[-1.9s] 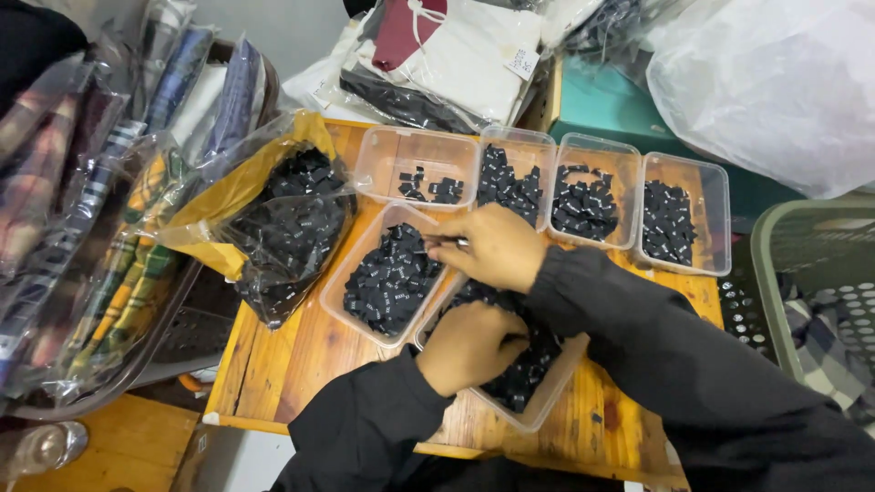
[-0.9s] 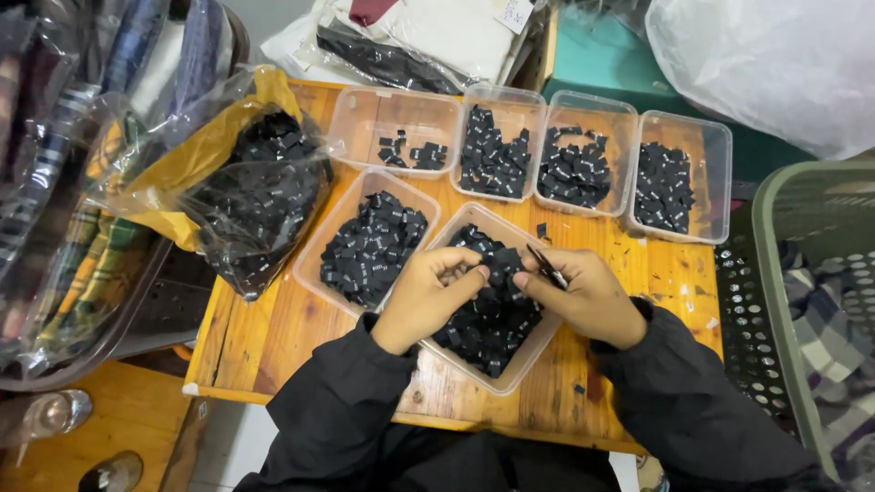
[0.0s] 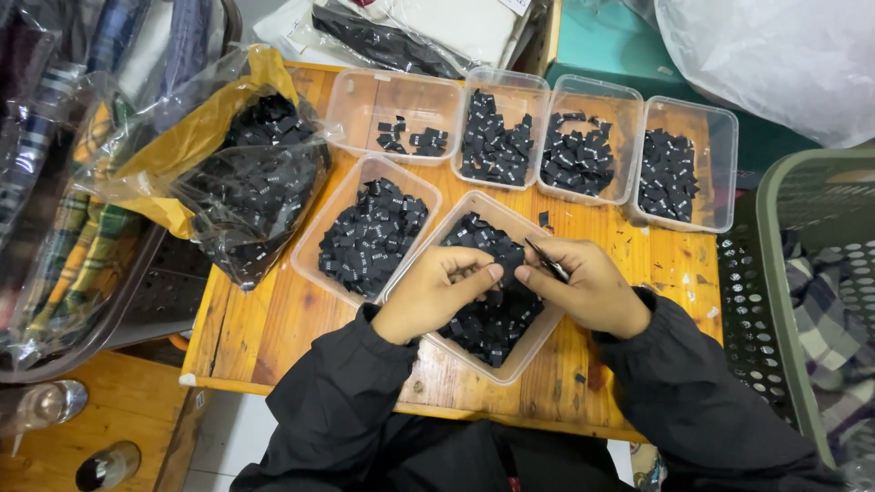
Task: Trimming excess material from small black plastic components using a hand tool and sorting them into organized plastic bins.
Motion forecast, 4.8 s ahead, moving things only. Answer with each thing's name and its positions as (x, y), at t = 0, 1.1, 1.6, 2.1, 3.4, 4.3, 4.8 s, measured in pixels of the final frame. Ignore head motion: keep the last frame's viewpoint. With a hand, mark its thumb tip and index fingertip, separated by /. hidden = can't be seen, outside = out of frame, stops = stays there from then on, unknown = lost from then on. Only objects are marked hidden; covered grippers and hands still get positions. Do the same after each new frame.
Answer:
small black thread snips: (550, 262) (546, 263) (542, 255) (528, 279) stops
small black size label: (492, 272) (510, 267) (500, 253) (500, 248) (494, 252) (505, 258) (504, 256)
left hand: (500, 273)/(508, 277) (513, 287)/(515, 252) (497, 252)/(498, 247) (491, 252)/(496, 249) (485, 254)/(491, 245) (499, 261)/(501, 257) (498, 262)/(500, 255)
right hand: (517, 270)/(534, 284) (514, 273)/(517, 278) (559, 225)/(515, 263) (531, 252)/(511, 289) (528, 249)/(515, 294) stops

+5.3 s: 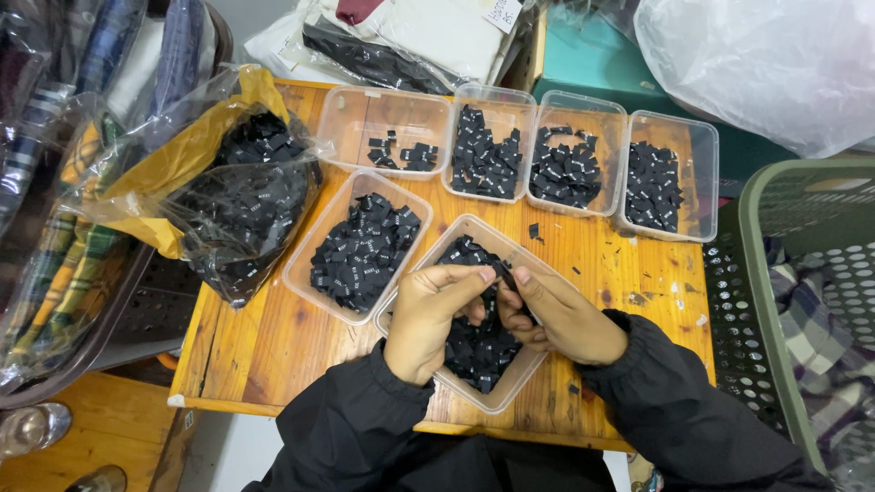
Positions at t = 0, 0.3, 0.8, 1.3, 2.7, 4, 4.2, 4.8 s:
small black thread snips: (520, 290) (520, 290) (521, 289) (521, 289) (519, 289) (519, 288) (519, 289) (550, 264)
right hand: (517, 264)/(510, 310) (516, 264)/(512, 310) (518, 262)/(515, 307) (516, 262)/(514, 308) (517, 264)/(516, 310) (517, 261)/(518, 310) (517, 260)/(519, 309) (514, 267)/(513, 273)

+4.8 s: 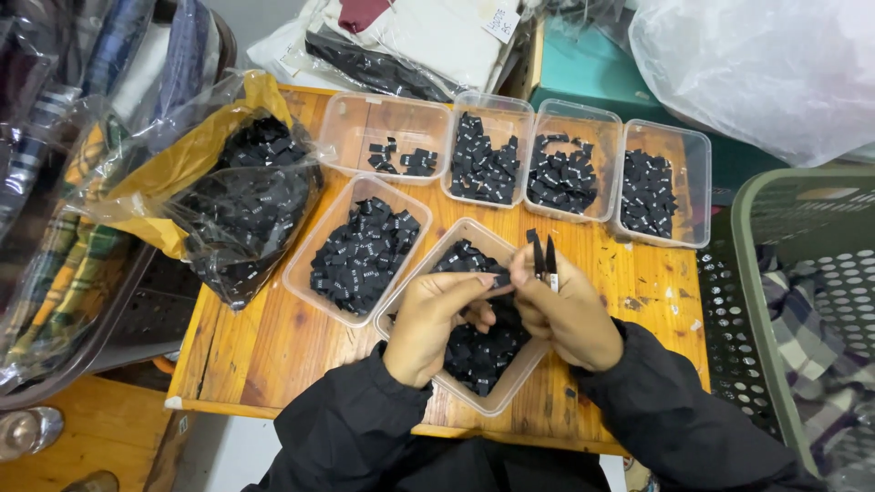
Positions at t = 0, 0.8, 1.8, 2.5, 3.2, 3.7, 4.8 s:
small black thread snips: (547, 268) (541, 267) (540, 271) (541, 269) (516, 304) (514, 306) (507, 305)
small black size label: (502, 280) (501, 280) (499, 282) (504, 282) (491, 289) stops
left hand: (489, 281)/(498, 278) (492, 280)/(493, 272) (512, 299)/(500, 268) (507, 288)/(506, 283) (497, 297)/(492, 292) stops
right hand: (512, 271)/(511, 277) (512, 281)/(513, 280) (507, 285)/(504, 283) (514, 277)/(511, 284) (510, 276)/(510, 323) (501, 282)/(521, 322) (497, 283)/(521, 323)

